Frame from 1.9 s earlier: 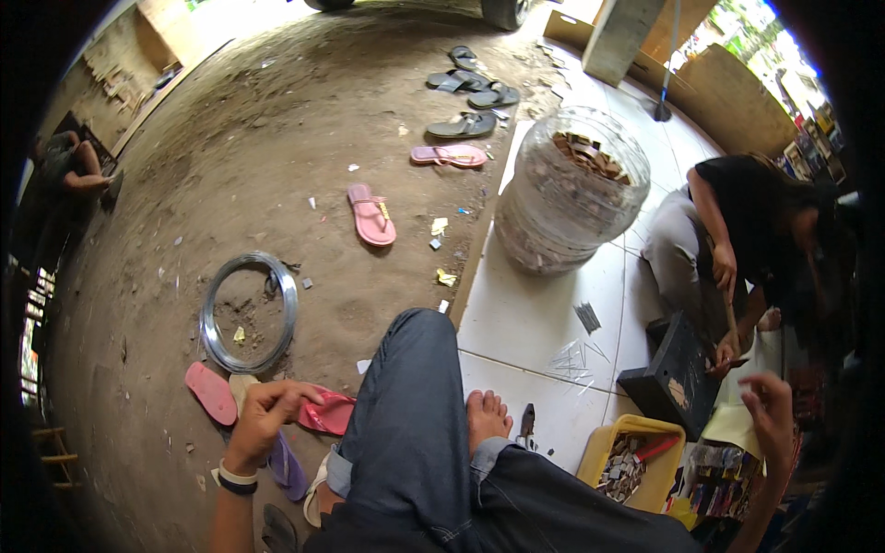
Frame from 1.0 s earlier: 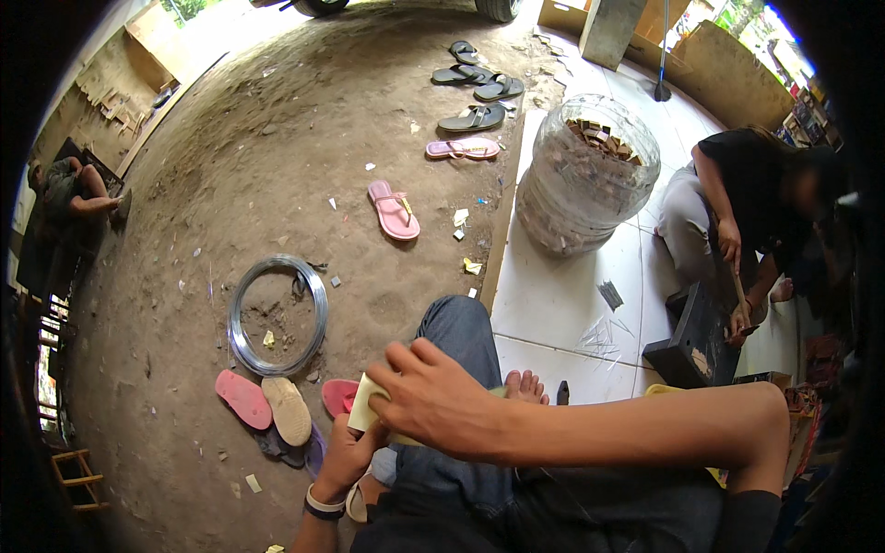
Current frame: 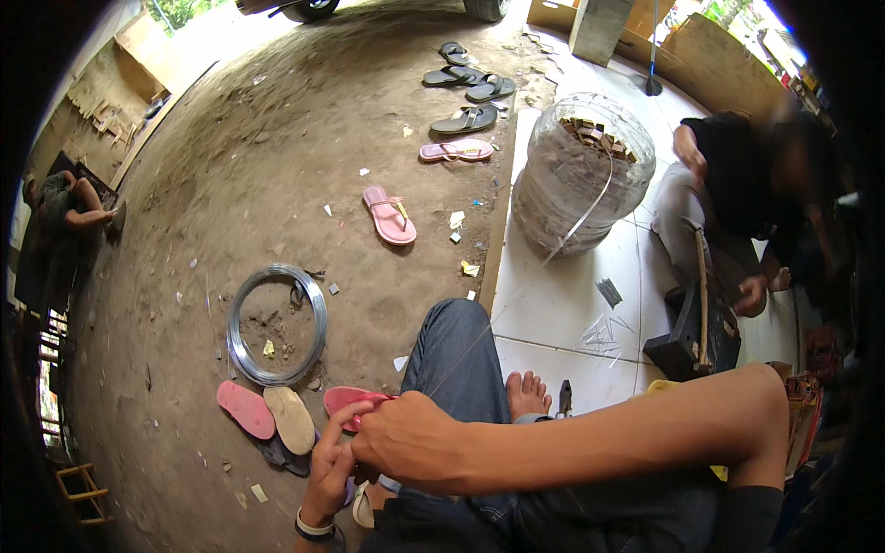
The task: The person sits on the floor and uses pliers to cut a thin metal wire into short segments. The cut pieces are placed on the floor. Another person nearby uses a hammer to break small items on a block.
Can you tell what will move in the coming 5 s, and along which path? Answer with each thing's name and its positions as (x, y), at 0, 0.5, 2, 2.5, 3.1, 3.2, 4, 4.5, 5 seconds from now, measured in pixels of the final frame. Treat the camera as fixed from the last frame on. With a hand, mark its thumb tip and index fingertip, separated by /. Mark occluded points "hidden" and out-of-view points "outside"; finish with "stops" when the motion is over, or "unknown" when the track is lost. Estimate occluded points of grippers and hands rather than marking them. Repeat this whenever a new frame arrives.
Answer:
yellow paper piece: (391, 464) (420, 506) (737, 381) (577, 334) (331, 422) (332, 429) (377, 520) (418, 525) (477, 527)
thin metal wire strand: (477, 339) (467, 344) (297, 326) (219, 367) (441, 309) (439, 321) (434, 349) (237, 336) (313, 446)
left hand: (356, 442)/(355, 402) (350, 464)/(344, 475) (185, 448)/(191, 461) (264, 408)/(275, 420) (341, 438)/(348, 445) (341, 441)/(346, 446) (318, 484)/(316, 489) (242, 520)/(242, 513) (200, 403)/(200, 407)
right hand: (378, 462)/(388, 452) (368, 465)/(369, 455) (728, 334)/(738, 351) (574, 314)/(571, 304) (359, 439)/(367, 427) (367, 446)/(378, 436) (341, 485)/(341, 474) (278, 521)/(273, 510) (442, 486)/(453, 481)

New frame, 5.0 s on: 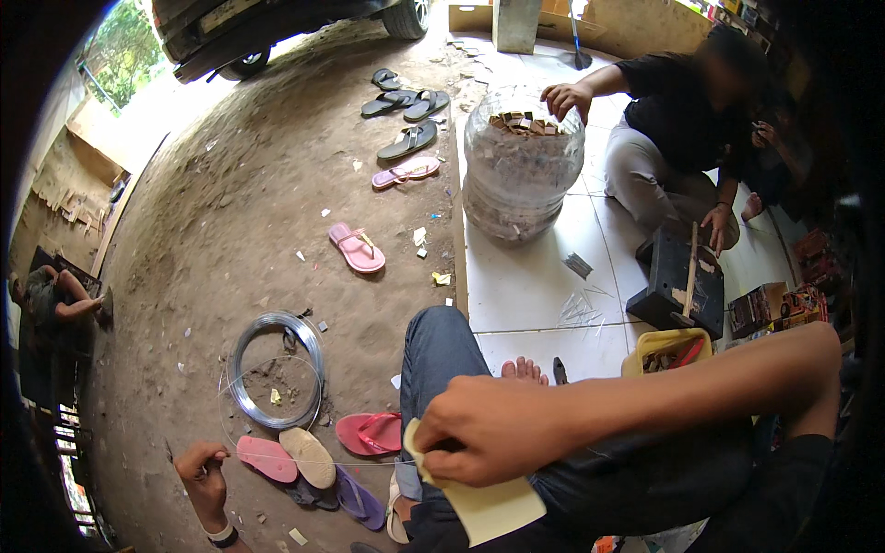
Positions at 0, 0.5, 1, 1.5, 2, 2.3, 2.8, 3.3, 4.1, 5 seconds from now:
yellow paper piece: (484, 503) (586, 505) (683, 471) (651, 343) (397, 364) (388, 365) (374, 366) (360, 367) stops
thin metal wire strand: (325, 463) (382, 478) (351, 495) (238, 415) (292, 276) (328, 296) (462, 323) (447, 344) (419, 325) (504, 374)
left hand: (219, 452)/(220, 455) (181, 424)/(183, 429) (149, 419)/(150, 420) (189, 402)/(197, 409) (270, 347)/(278, 357) (290, 365)/(297, 376) (247, 472)/(257, 479) (196, 472)/(199, 471) (212, 421)/(214, 419) (493, 381)/(497, 387)
right hand: (436, 467)/(449, 464) (541, 481)/(559, 466) (657, 437)/(674, 421) (636, 317)/(638, 317) (460, 360)/(436, 326) (388, 383)/(351, 352) (384, 395)/(376, 388) (605, 250)/(608, 254) (562, 326)/(569, 321) (520, 368)/(532, 361)

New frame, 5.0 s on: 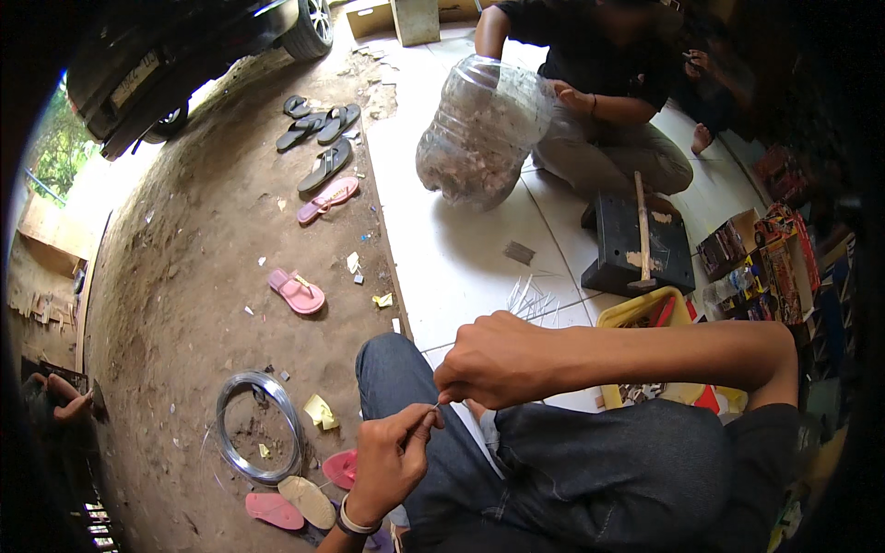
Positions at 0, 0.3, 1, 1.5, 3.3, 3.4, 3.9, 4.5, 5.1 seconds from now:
thin metal wire strand: (437, 406) (431, 415) (427, 404) (432, 411) (454, 369) (458, 365) (415, 395) (406, 406) (411, 405)
metal pliers: (525, 380) (525, 380) (525, 380) (525, 380) (525, 380) (525, 380) (525, 380) (535, 373) (541, 333)
left hand: (428, 416)/(435, 420) (411, 440)/(417, 441) (395, 441)/(402, 439) (422, 427)/(430, 414) (441, 387)/(450, 376) (446, 382)/(454, 371) (480, 331)/(482, 326) (493, 324)/(494, 311) (493, 330)/(495, 326)
right hand: (451, 398)/(466, 386) (495, 352)/(497, 348) (531, 267)/(528, 269) (445, 404)/(454, 393) (465, 396)/(465, 383) (464, 397)/(464, 383) (479, 391)/(479, 384) (544, 412)/(558, 400) (526, 354)/(519, 356)

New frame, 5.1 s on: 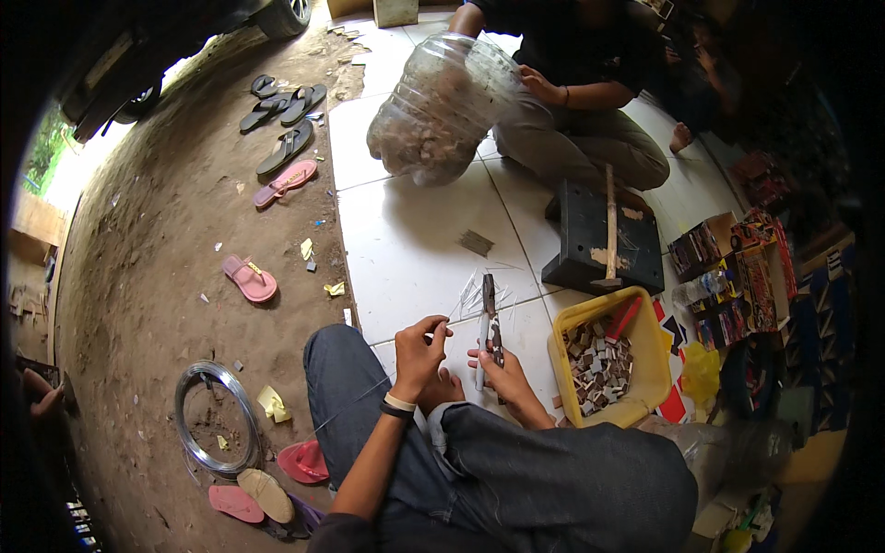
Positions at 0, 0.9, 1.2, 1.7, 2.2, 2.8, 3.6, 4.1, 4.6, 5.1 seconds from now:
metal pliers: (492, 332) (480, 332) (476, 335) (475, 336) (477, 339) (499, 327) (497, 333) (491, 337) stops
right hand: (480, 350)/(474, 351) (468, 361)/(470, 349) (466, 364)/(469, 349) (465, 364)/(471, 347) (460, 374)/(468, 374) (483, 352)/(494, 356) (474, 357)/(478, 346) (468, 363)/(473, 357) (471, 363)/(485, 359) (467, 365)/(474, 350)

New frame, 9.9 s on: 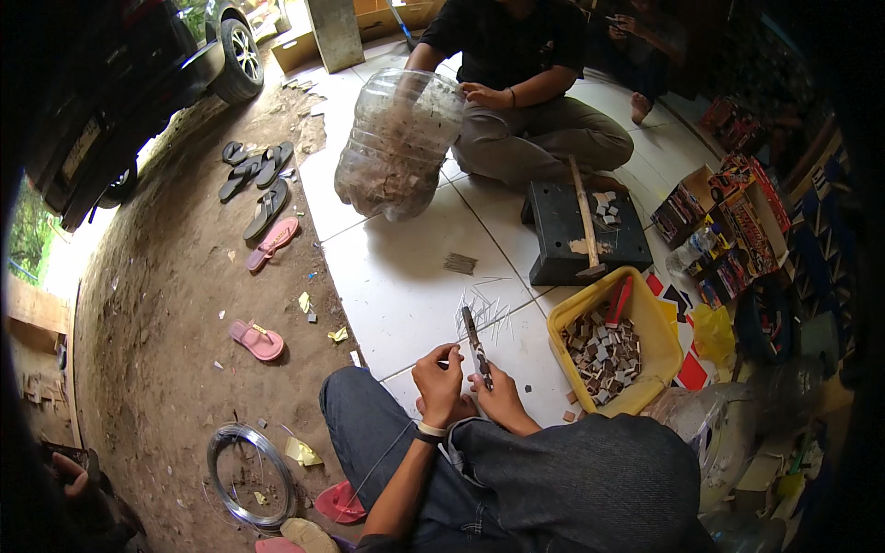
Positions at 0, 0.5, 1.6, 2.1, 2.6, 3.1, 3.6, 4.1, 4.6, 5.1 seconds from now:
metal pliers: (477, 350) (476, 350) (471, 360) (498, 335) (485, 344) (484, 344) (485, 343) (493, 341) (477, 352) (488, 343)
right hand: (472, 377)/(475, 369) (471, 378)/(475, 373) (471, 384)/(475, 373) (486, 359)/(493, 353) (477, 369)/(485, 357) (477, 366)/(484, 362) (477, 366)/(485, 367) (486, 361)/(497, 353) (472, 379)/(478, 360) (476, 368)/(485, 353)

